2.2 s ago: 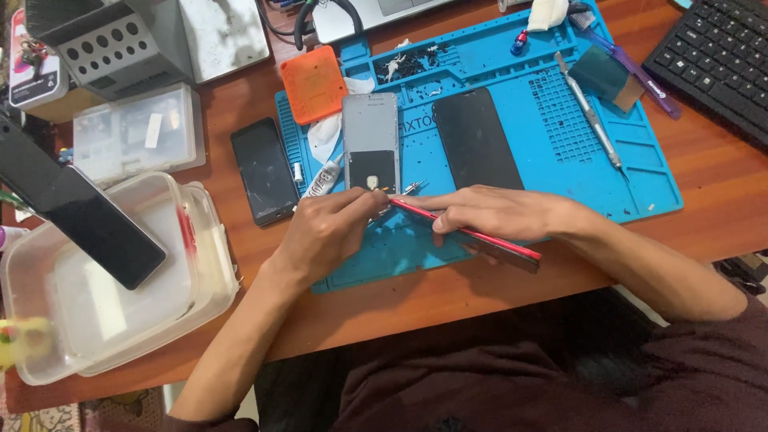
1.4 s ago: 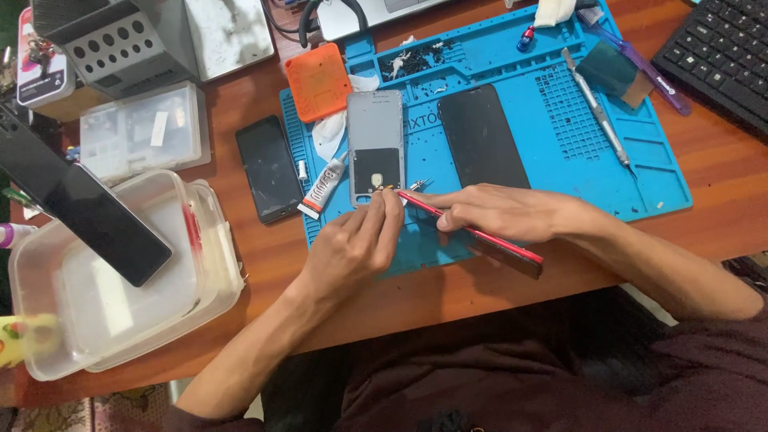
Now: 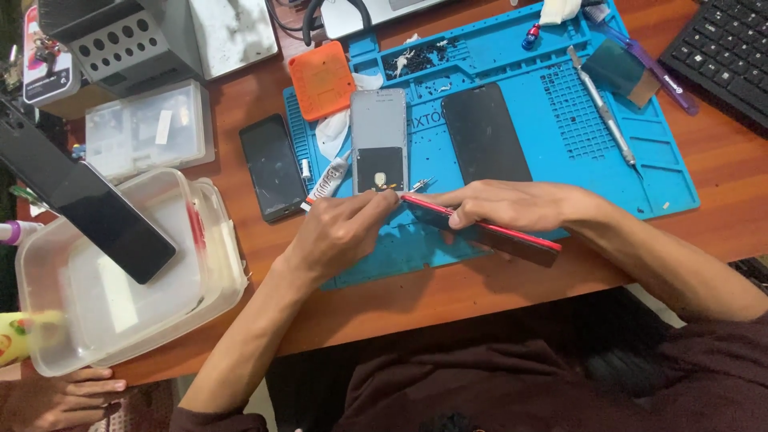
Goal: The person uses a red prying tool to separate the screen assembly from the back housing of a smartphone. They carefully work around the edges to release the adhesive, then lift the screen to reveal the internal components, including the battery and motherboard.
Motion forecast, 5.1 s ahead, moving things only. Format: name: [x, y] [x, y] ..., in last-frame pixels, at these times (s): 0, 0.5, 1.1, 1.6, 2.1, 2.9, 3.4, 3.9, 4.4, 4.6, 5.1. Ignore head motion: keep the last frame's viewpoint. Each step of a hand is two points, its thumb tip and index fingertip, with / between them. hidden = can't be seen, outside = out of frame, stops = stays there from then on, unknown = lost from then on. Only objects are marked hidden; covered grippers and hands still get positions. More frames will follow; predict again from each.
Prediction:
left hand: [382, 200]/[401, 203] [388, 203]/[403, 196] [382, 213]/[391, 196] [387, 208]/[394, 192] [387, 208]/[389, 196] [390, 203]/[392, 191] [391, 209]/[396, 196] [387, 205]/[390, 192] [372, 208]/[389, 198] [378, 209]/[394, 197] [378, 210]/[384, 201]
right hand: [453, 219]/[410, 201] [451, 217]/[413, 209] [446, 213]/[426, 221] [437, 211]/[432, 235] [434, 208]/[438, 234] [427, 223]/[426, 251] [417, 218]/[399, 239] [425, 227]/[404, 235] [430, 224]/[430, 254] [430, 219]/[436, 248] [432, 223]/[411, 223]

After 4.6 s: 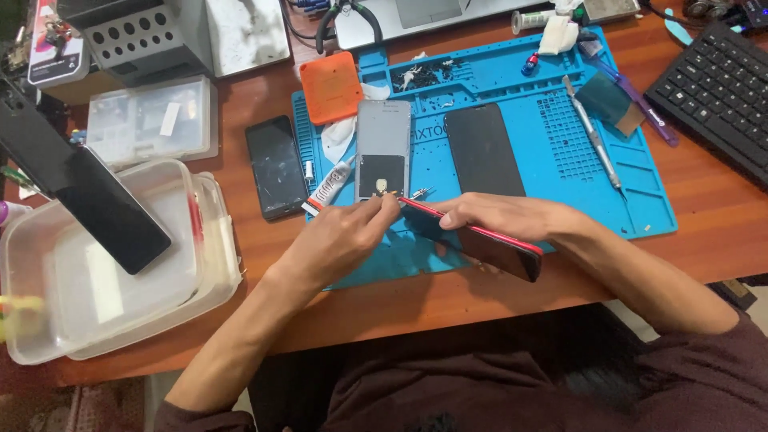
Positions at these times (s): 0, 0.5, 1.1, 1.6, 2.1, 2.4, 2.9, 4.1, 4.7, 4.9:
left hand: [379, 214]/[395, 204] [380, 215]/[386, 206] [379, 224]/[389, 211] [379, 212]/[389, 209] [386, 215]/[390, 223] [382, 219]/[393, 220] [387, 224]/[394, 216] [372, 230]/[383, 214] [365, 236]/[384, 220] [367, 243]/[383, 224]
right hand: [432, 224]/[436, 253] [433, 228]/[411, 229] [438, 225]/[400, 213] [449, 227]/[401, 215] [453, 232]/[395, 222] [449, 238]/[402, 235] [445, 237]/[401, 215] [447, 239]/[405, 222] stops

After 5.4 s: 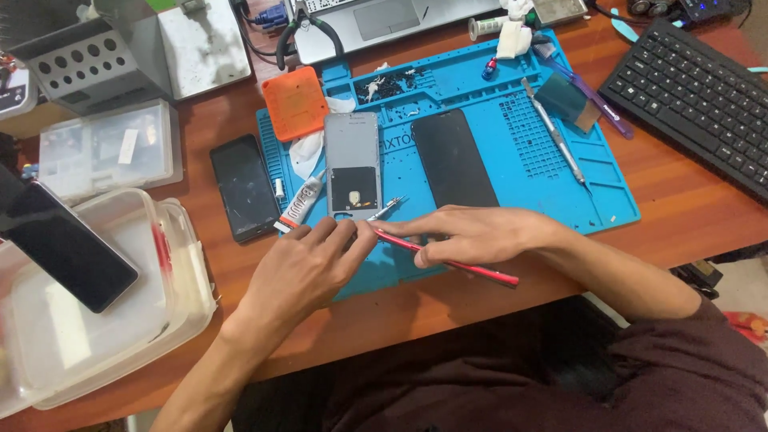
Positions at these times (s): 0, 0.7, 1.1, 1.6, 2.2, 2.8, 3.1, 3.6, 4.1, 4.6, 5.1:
red phone frame: [446, 258] [427, 240] [427, 241] [425, 239] [427, 248] [424, 243] [420, 250] [420, 242] [424, 228] [422, 229] [418, 242]
flat metal pry tool with dark handle: hidden [359, 223] [359, 224] [346, 235] [322, 240] [298, 259] [279, 276] stops
silver precision screwdriver: [384, 211] [384, 211] [384, 211] [384, 211] [384, 211] [384, 211] [384, 211] [343, 183] [348, 214] [348, 212] [351, 224]
left hand: [347, 238]/[359, 230] [366, 227]/[352, 213] [372, 229]/[352, 213] [372, 256]/[362, 225] [335, 225]/[322, 244] [309, 227]/[316, 229] [329, 220]/[325, 214] [327, 202]/[327, 199] [336, 224]/[327, 225] [320, 224]/[339, 227] [354, 239]/[322, 225]
right hand: [415, 259]/[382, 238] [409, 269]/[399, 173] [404, 278]/[400, 175] [409, 276]/[391, 171] [406, 275]/[364, 200] [404, 265]/[394, 178] [403, 271]/[400, 190] [387, 248]/[410, 186] [397, 220]/[417, 162] [400, 220]/[409, 164] [394, 236]/[398, 183]

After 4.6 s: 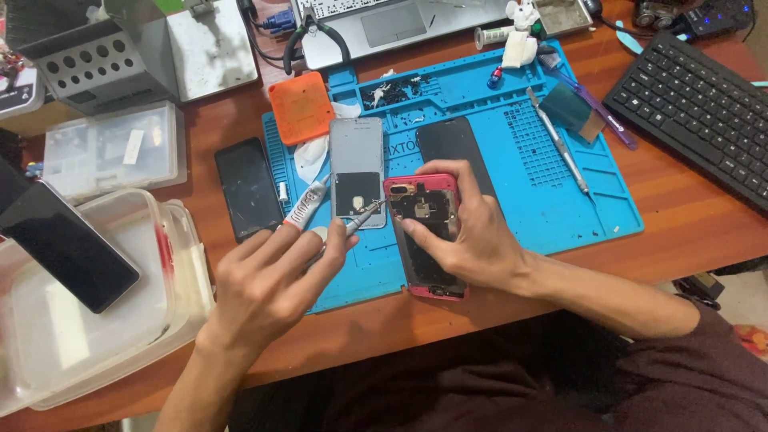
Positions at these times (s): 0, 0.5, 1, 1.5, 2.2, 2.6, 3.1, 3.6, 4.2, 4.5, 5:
red phone frame: [427, 238] [423, 250] [430, 241] [434, 238] [431, 239] [430, 238] [427, 238] [422, 234] [437, 262] [441, 260] [448, 254]
flat metal pry tool with dark handle: [281, 278] [281, 278] [281, 278] [281, 278] [281, 278] [281, 278] [281, 278] [281, 278] [281, 278] [281, 278] [329, 276]
silver precision screwdriver: [358, 221] [357, 231] hidden hidden hidden hidden [362, 208] [317, 196] [333, 208] [329, 228] [317, 231]
left hand: [326, 231]/[345, 234] [360, 246]/[328, 232] [371, 216]/[354, 236] [328, 227]/[369, 214] [387, 216]/[343, 226] [370, 214]/[338, 225] [354, 217]/[317, 227] [305, 206]/[299, 208] [308, 234]/[302, 231] [308, 268]/[290, 247] [343, 262]/[365, 241]
right hand: [406, 228]/[416, 172] [399, 244]/[405, 190] [403, 228]/[413, 178] [406, 221]/[415, 173] [404, 222]/[413, 175] [402, 222]/[413, 176] [400, 222]/[412, 176] [408, 202]/[405, 168] [396, 271]/[400, 192] [408, 244]/[408, 187] [435, 214]/[400, 175]

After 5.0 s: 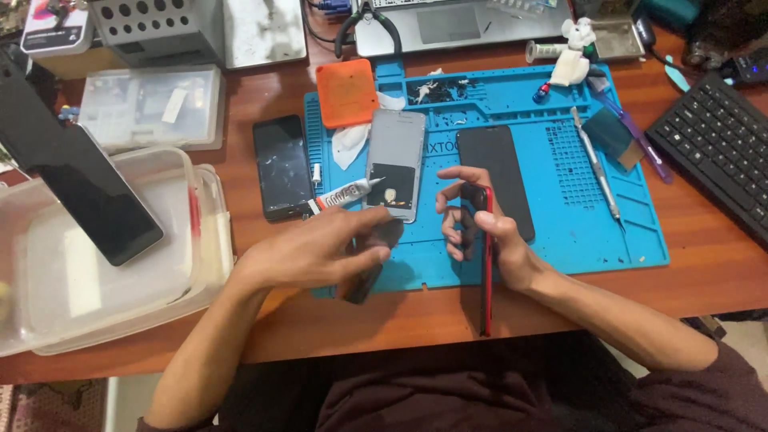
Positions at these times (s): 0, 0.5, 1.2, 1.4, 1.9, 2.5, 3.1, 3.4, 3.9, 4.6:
red phone frame: [484, 258] [480, 265] [483, 277] [482, 285] [489, 283] [504, 290] [488, 283] [487, 295] [492, 294] [500, 298]
flat metal pry tool with dark handle: [370, 262] [377, 287] [411, 233] [411, 247] hidden hidden hidden hidden hidden hidden
left hand: [377, 251]/[399, 234] [396, 249]/[420, 252] [404, 224]/[414, 234] [407, 231]/[407, 250] [411, 236]/[406, 250] [416, 244]/[421, 236] [414, 237]/[417, 228] [396, 225]/[401, 222] [417, 250]/[405, 263] [412, 256]/[427, 250]
right hand: [481, 216]/[442, 173] [474, 231]/[434, 179] [443, 256]/[395, 223] [438, 271]/[382, 243] [441, 263]/[392, 246] [444, 278]/[430, 279] [436, 279]/[433, 275] [445, 300]/[424, 270] [416, 303]/[377, 272] [445, 298]/[382, 232]

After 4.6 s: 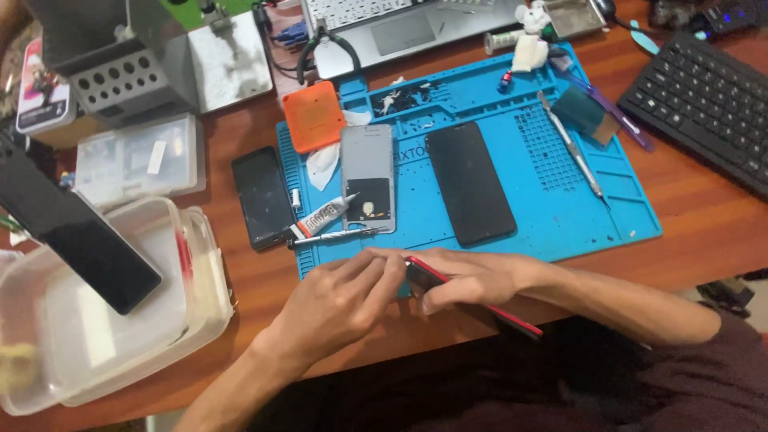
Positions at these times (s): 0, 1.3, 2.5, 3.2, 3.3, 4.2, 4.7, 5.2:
red phone frame: [473, 299] [470, 263] [451, 236] [469, 203] [473, 202] [470, 208] stops
phone body with battery: hidden [462, 269] [435, 246] [401, 241] stops
silver precision screwdriver: [336, 236] [336, 236] [336, 236] [336, 236] [336, 236] [343, 245] [347, 249] hidden
small circuit board: hidden hidden [464, 304] [464, 304] [464, 304] hidden hidden [457, 194]
left hand: [385, 268]/[397, 261] [362, 230]/[375, 226] [434, 263]/[418, 192] [384, 234]/[372, 196] [383, 237]/[368, 201] [362, 236]/[367, 237] [344, 252]/[328, 237] [317, 244]/[320, 223]
right hand: [416, 307]/[353, 249] [426, 210]/[385, 213] [417, 175]/[420, 167] [455, 162]/[442, 121] [458, 156]/[447, 117] [466, 327]/[455, 310] [458, 310]/[453, 302] [467, 199]/[462, 193]

